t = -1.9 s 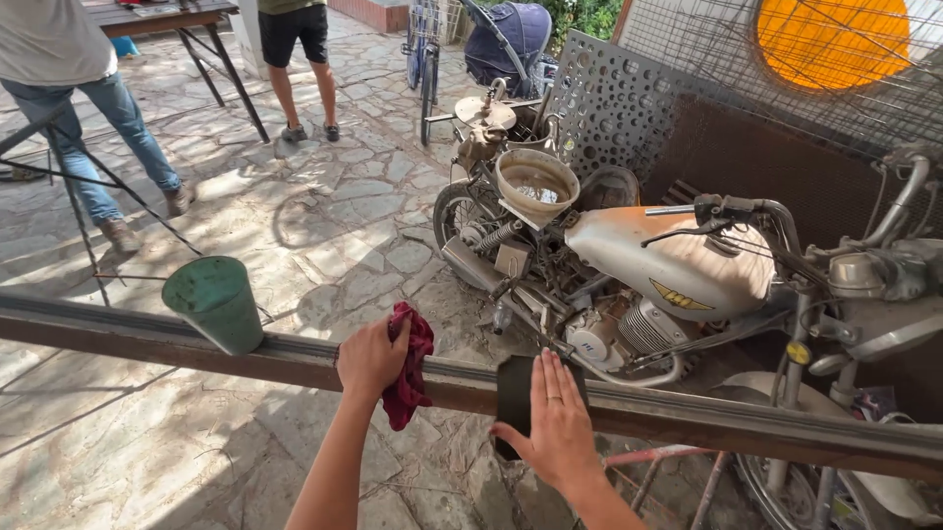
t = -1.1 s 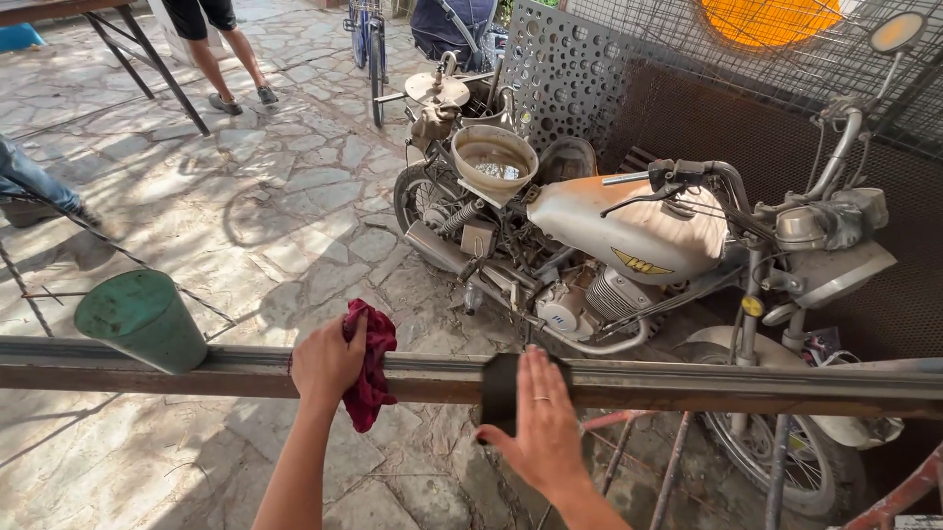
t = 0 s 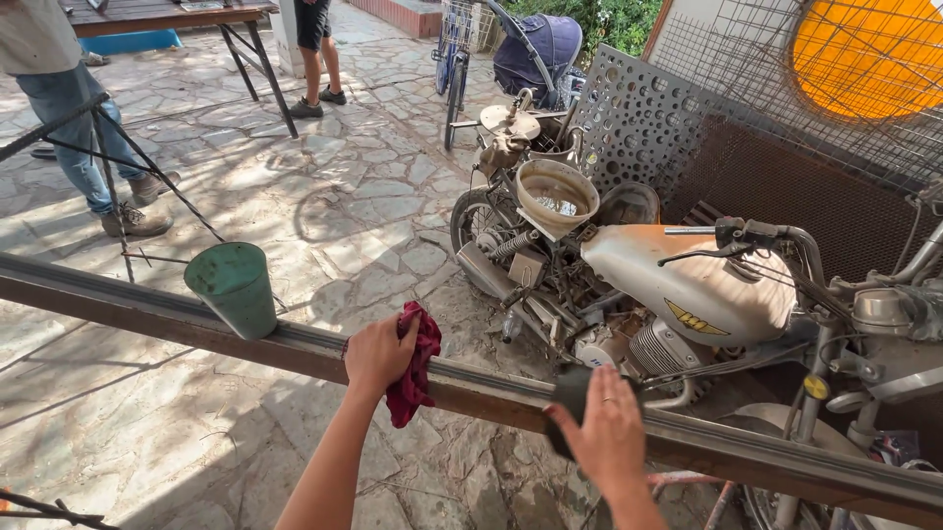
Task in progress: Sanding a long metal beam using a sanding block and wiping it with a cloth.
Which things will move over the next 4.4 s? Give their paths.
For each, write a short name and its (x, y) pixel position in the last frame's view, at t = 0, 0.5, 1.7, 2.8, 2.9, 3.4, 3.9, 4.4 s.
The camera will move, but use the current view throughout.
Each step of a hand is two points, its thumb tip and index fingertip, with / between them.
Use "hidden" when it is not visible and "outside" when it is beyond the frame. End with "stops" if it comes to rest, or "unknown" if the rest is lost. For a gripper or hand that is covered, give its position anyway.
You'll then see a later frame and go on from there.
black sandpaper pad: (585, 403) (585, 414) (614, 418) (596, 431) (675, 433) (695, 437) (676, 421) (617, 416)
right hand: (551, 406)/(599, 366) (550, 432)/(600, 383) (580, 435)/(633, 392) (562, 455)/(611, 400) (638, 445)/(694, 411) (652, 419)/(712, 402) (638, 398)/(689, 383) (576, 420)/(629, 378)

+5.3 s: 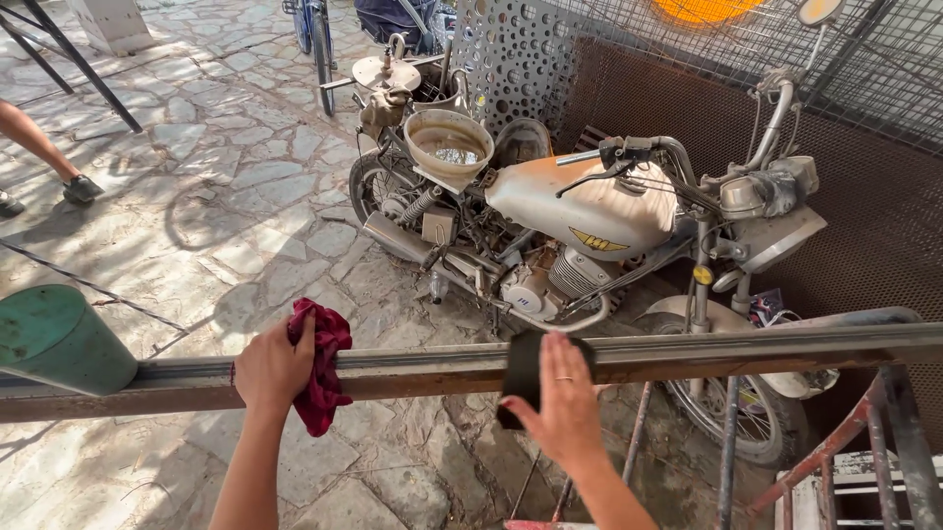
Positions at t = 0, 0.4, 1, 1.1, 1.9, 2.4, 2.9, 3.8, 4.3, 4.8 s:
black sandpaper pad: (538, 372) (520, 382) (642, 344) (577, 352) (622, 341) (492, 361) (453, 384) (486, 351) (410, 354) (379, 396)
right hand: (499, 401)/(543, 342) (489, 405)/(526, 343) (606, 338)/(651, 313) (532, 350)/(579, 313) (579, 337)/(619, 303) (445, 384)/(491, 320) (415, 428)/(453, 349) (441, 370)/(486, 315) (351, 385)/(410, 313) (338, 470)/(371, 365)

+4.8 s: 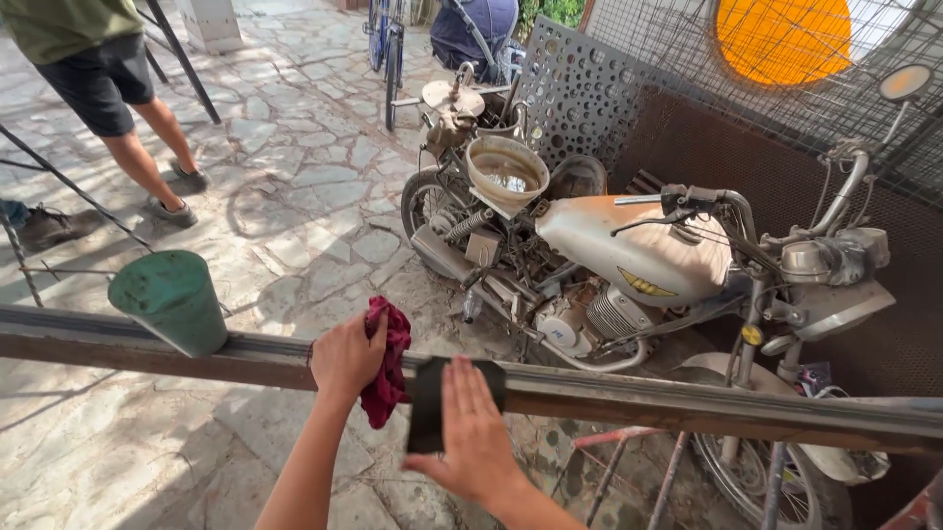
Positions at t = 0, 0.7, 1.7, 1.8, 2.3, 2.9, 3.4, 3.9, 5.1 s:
dark red cloth: (386, 361) (389, 359) (388, 361) (388, 361) (381, 279) (895, 406) (652, 380) (547, 361) (568, 390)
black sandpaper pad: (446, 397) (493, 365) (580, 389) (575, 373) (592, 396) (572, 392) (458, 376) (384, 378) (424, 397)
left hand: (384, 314)/(369, 342) (387, 316)/(372, 340) (385, 313)/(370, 347) (387, 316)/(370, 343) (359, 315)/(348, 301) (660, 472)/(644, 388) (510, 444)/(481, 357) (439, 453)/(402, 362) (467, 526)/(405, 482)
right hand: (396, 462)/(447, 366) (435, 386)/(494, 333) (533, 418)/(584, 361) (516, 399)/(570, 346) (633, 403)/(608, 337) (913, 403)/(900, 410) (605, 357)/(614, 353) (531, 337)/(524, 320) (522, 383)/(538, 365)

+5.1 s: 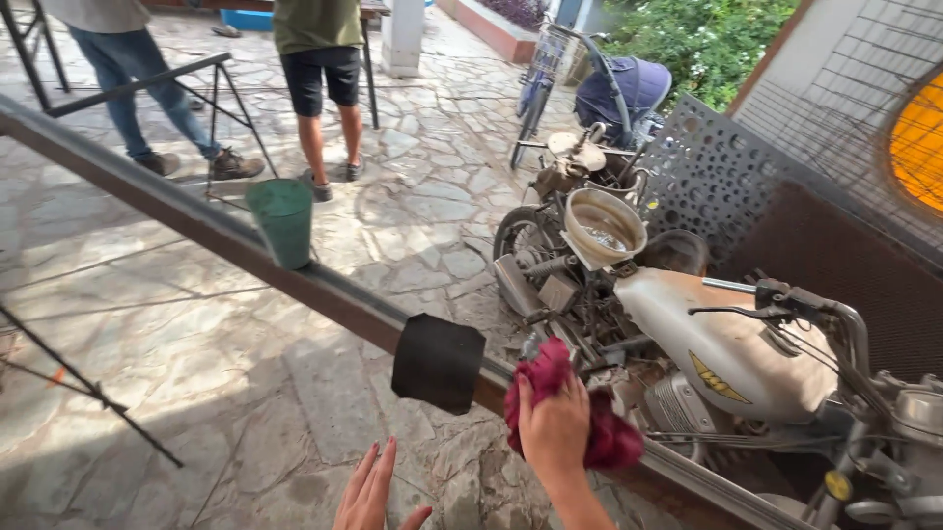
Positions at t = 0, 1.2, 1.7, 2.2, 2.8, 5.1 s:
dark red cloth: (567, 412) (108, 484) (141, 459) (202, 306) (241, 211) hidden
black sandpaper pad: (438, 362) (438, 362) (438, 362) (436, 361) (437, 363) (536, 399)
right hand: (524, 385)/(549, 381) (112, 479)/(150, 488) (139, 518)/(137, 491) (371, 367)/(425, 323) (372, 354)/(440, 318) (473, 391)/(530, 358)

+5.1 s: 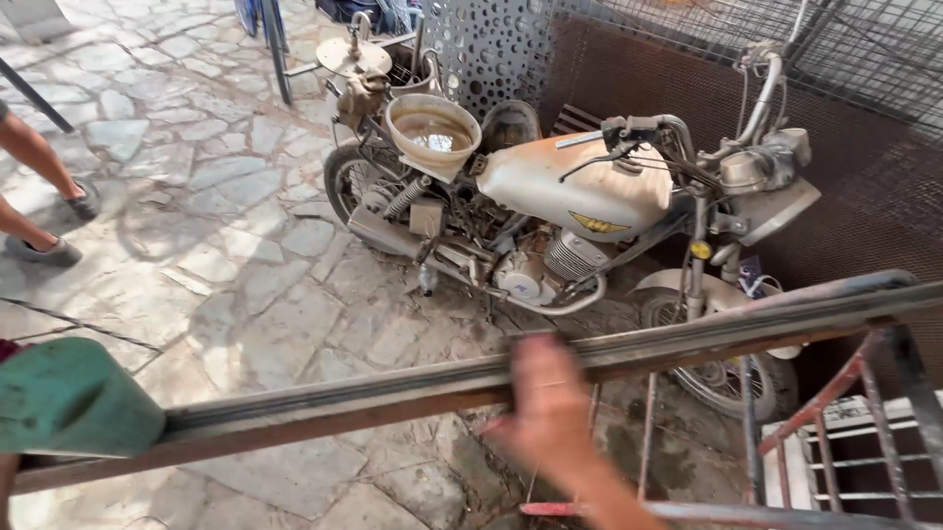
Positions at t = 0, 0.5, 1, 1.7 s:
black sandpaper pad: (539, 368) (527, 366) (474, 389) (469, 393)
right hand: (491, 415)/(524, 343) (487, 402)/(512, 340) (449, 425)/(460, 361) (399, 434)/(457, 362)

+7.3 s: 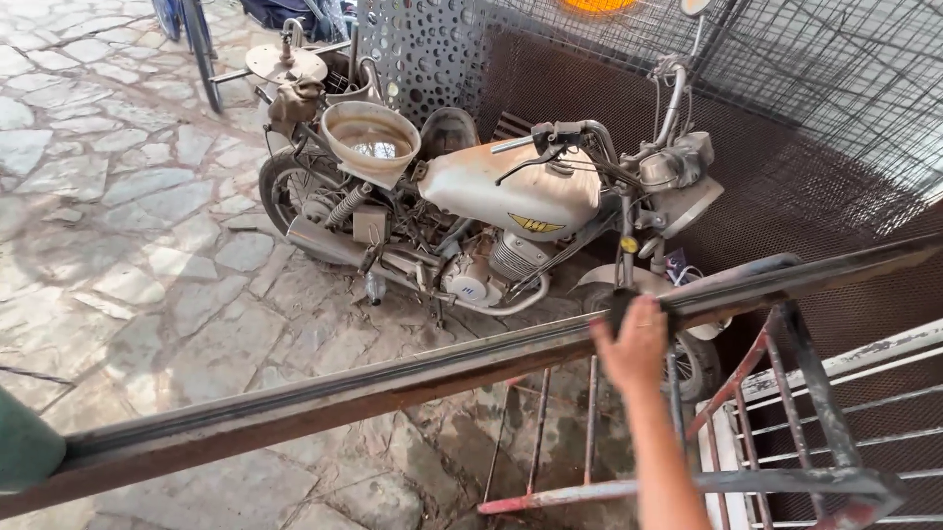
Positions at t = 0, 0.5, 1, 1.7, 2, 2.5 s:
black sandpaper pad: (637, 318) (610, 336) (544, 340) (294, 414) (268, 445) (300, 412)
right hand: (577, 328)/(618, 296) (547, 352)/(589, 314) (509, 364)/(528, 320) (231, 492)/(275, 379) outside/(255, 401) (225, 498)/(271, 383)

